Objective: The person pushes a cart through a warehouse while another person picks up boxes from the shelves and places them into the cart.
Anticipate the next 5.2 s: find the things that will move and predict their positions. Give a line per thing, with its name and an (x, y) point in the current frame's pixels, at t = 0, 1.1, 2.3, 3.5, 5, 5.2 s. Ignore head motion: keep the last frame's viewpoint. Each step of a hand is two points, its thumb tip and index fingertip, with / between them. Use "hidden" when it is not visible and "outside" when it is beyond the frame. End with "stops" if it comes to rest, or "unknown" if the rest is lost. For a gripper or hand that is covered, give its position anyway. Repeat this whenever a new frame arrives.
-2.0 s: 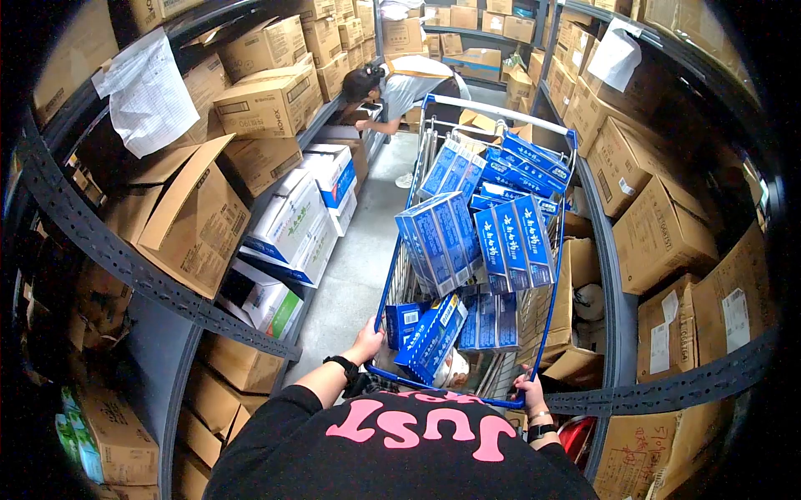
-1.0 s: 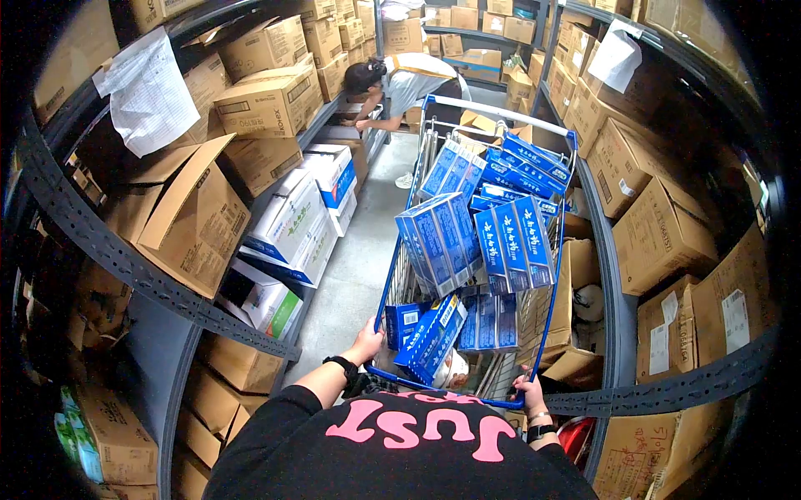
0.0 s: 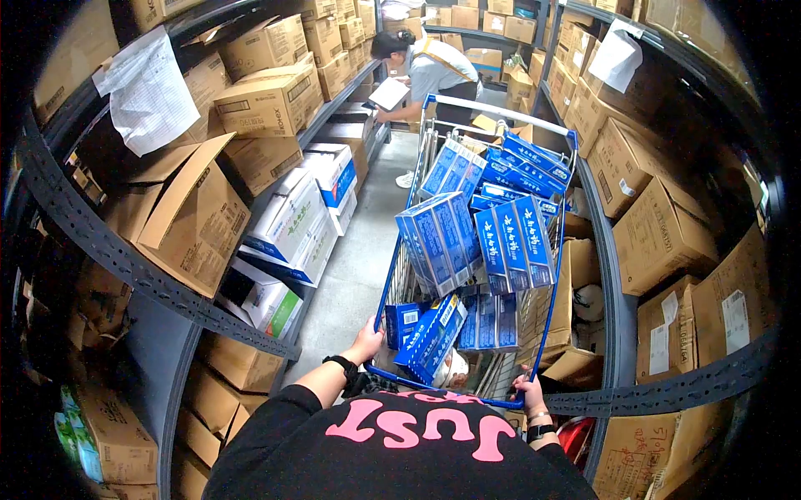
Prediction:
wire shopping cart with blue trim: (476, 250) (474, 251) (468, 245) (452, 244) stops

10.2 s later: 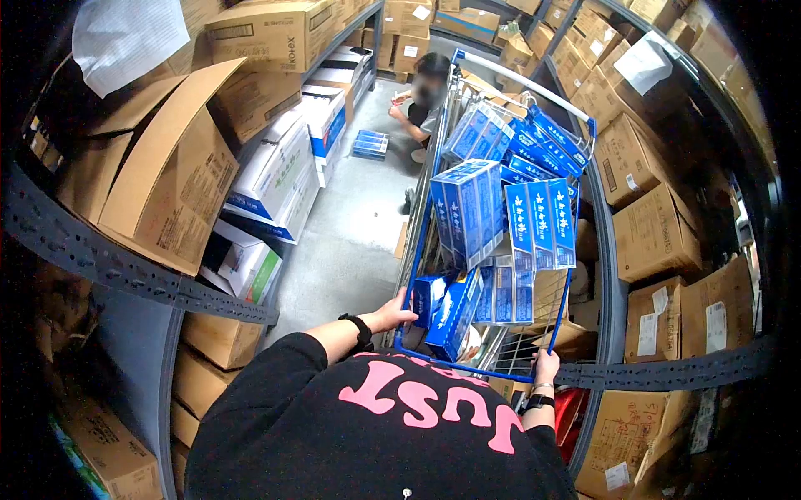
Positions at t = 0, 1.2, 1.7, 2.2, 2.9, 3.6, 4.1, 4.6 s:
wire shopping cart with blue trim: (497, 224) (519, 240) stops
left hand: (416, 316)/(413, 299) (421, 319)/(420, 305) (424, 318)/(419, 315) stops

